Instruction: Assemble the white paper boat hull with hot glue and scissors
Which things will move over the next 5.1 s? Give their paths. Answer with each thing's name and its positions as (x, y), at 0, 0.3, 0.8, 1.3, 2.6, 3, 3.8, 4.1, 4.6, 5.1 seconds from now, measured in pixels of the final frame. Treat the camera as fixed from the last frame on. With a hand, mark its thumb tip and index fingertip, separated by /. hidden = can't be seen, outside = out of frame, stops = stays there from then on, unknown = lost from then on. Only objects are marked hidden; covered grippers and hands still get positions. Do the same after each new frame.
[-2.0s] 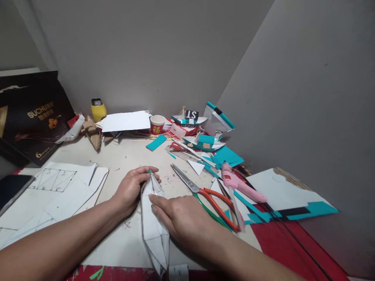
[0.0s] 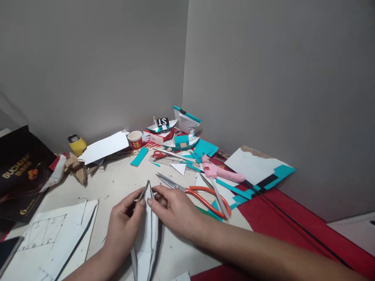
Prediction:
white paper boat hull: (147, 237) (148, 243) (149, 248) (147, 243) (151, 253) (151, 253) (150, 235) (147, 237) (146, 242) (139, 178)
left hand: (145, 200)/(145, 188) (146, 203)/(148, 191) (149, 208)/(152, 195) (147, 202)/(149, 191) (154, 207)/(156, 201) (155, 206)/(156, 202) (149, 194)/(170, 208) (150, 196)/(168, 209) (152, 199)/(165, 211) (130, 180)/(134, 178)
right hand: (150, 199)/(154, 204) (153, 198)/(159, 204) (154, 200)/(159, 206) (154, 200)/(159, 207) (158, 199)/(156, 202) (159, 199)/(159, 205) (163, 189)/(160, 189) (161, 199)/(152, 185) (166, 203)/(161, 202) (163, 182)/(166, 177)

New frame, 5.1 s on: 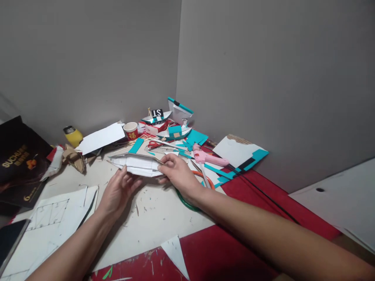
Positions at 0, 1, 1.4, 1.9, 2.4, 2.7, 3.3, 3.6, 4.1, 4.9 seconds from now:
white paper boat hull: (137, 165) (153, 213) (149, 222) (144, 227) (144, 229) (145, 230) (145, 225) (144, 222) (143, 223) (145, 230)
left hand: (129, 166)/(133, 165) (144, 186)/(150, 173) (144, 191)/(150, 177) (143, 189)/(150, 194) (142, 190)/(149, 195) (145, 194)/(152, 189) (145, 192)/(144, 181) (144, 190)/(144, 180) (144, 192)/(145, 189) (143, 197)/(145, 190)
right hand: (158, 168)/(161, 163) (152, 184)/(148, 184) (147, 181)/(142, 177) (146, 182)/(146, 185) (148, 182)/(146, 185) (148, 182)/(145, 184) (145, 187)/(146, 189) (144, 184)/(145, 187) (146, 182)/(144, 181) (143, 185)/(142, 189)

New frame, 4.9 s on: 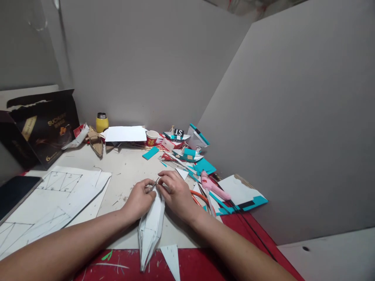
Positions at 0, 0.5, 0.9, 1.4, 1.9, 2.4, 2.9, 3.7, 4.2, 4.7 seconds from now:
white paper boat hull: (151, 224) (149, 203) (152, 150) (131, 154) (136, 158) (137, 156) (133, 153) (132, 154) (133, 153) (136, 153)
scissors with orange and green handles: (193, 194) (193, 194) (193, 194) (193, 194) (187, 192) (197, 194) (192, 221) (184, 214) (181, 214) (183, 221)
left hand: (155, 195)/(158, 189) (154, 173)/(158, 178) (162, 172)/(157, 162) (146, 164)/(143, 161) (151, 171)/(146, 168) (150, 173)/(147, 170) (149, 169)/(146, 167) (147, 167)/(145, 164) (148, 168)/(148, 164) (151, 168)/(153, 169)
right hand: (160, 184)/(159, 187) (168, 173)/(167, 175) (178, 154)/(179, 158) (159, 176)/(158, 178) (198, 208)/(197, 205) (197, 205)/(202, 206) (192, 237)/(195, 245) (182, 221)/(192, 241) (179, 222)/(191, 241) (179, 231)/(187, 247)

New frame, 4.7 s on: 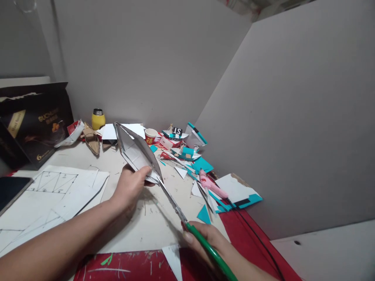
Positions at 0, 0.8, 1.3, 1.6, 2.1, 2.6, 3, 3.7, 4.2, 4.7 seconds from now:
white paper boat hull: (137, 152) (139, 154) (142, 155) (143, 156) (136, 157) (134, 156) (131, 154) (136, 159) (130, 160) (132, 160)
scissors with orange and green handles: (185, 222) (184, 221) (182, 218) (184, 217) (186, 216) (191, 213) (191, 216) (189, 213) (192, 219) (194, 220)
left hand: (152, 168)/(154, 169) (154, 171)/(156, 173) (156, 174)/(159, 178) (158, 175)/(160, 181) (158, 174)/(159, 179) (158, 168)/(162, 169) (155, 164)/(157, 166) (160, 170)/(164, 174) (157, 169)/(158, 171) (160, 170)/(161, 172)
right hand: (183, 233)/(190, 248) (180, 232)/(186, 246) (178, 228)/(186, 241) (179, 230)/(188, 239) (180, 228)/(186, 223) (184, 225)/(191, 219) (185, 229)/(191, 221) (187, 225)/(191, 217) (187, 229)/(191, 221) (191, 231)/(195, 223)

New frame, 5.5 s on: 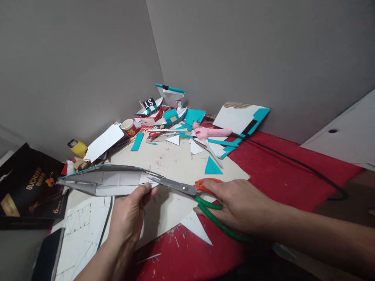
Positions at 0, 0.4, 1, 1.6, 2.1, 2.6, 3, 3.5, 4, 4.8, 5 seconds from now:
white paper boat hull: (110, 180) (109, 179) (110, 177) (109, 179) (112, 178) (115, 178) (115, 179) (119, 181) (119, 181) (120, 176) (122, 177)
scissors with orange and green handles: (195, 191) (195, 193) (194, 192) (189, 192) (191, 193) (193, 193) (194, 192) (193, 193) (194, 196) (195, 198) (196, 199)
left hand: (151, 183)/(147, 182) (149, 181)/(143, 179) (149, 179)/(143, 178) (146, 180)/(143, 180) (150, 183)/(147, 182) (152, 184)/(149, 184) (151, 185)/(149, 185) (156, 188)/(151, 180) (157, 189)/(156, 185) (145, 180)/(144, 170) (149, 180)/(151, 174)
right hand: (201, 203)/(199, 190) (202, 203)/(200, 192) (199, 205)/(199, 193) (193, 206)/(195, 196) (194, 207)/(196, 196) (196, 206)/(199, 197) (197, 204)/(203, 196) (193, 206)/(199, 196) (195, 208)/(204, 205) (197, 214)/(207, 210) (197, 215)/(209, 213)

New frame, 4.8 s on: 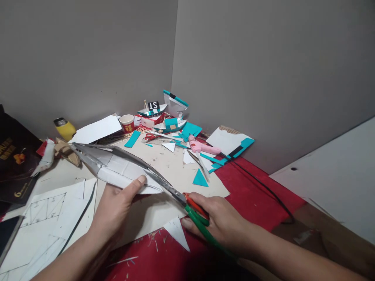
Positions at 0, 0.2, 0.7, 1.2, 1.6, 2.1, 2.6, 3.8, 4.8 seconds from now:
white paper boat hull: (117, 166) (119, 168) (124, 170) (121, 162) (129, 165) (132, 162) (135, 165) (136, 161) (143, 162)
scissors with orange and green handles: (185, 202) (186, 204) (188, 206) (194, 177) (182, 177) (193, 180) stops
left hand: (144, 175)/(141, 166) (148, 176)/(147, 171) (152, 180)/(152, 175) (140, 174)/(139, 169) (141, 178)/(141, 176) (142, 181)/(144, 178) (140, 181)/(141, 181) (143, 177)/(144, 171) (148, 177)/(147, 179)
right hand: (183, 219)/(192, 216) (183, 219)/(193, 219) (183, 221)/(192, 221) (199, 186)/(204, 182) (186, 177)/(193, 179) (155, 189)/(157, 188) (156, 185)/(158, 185) (152, 195)/(153, 199) (139, 192)/(151, 195)

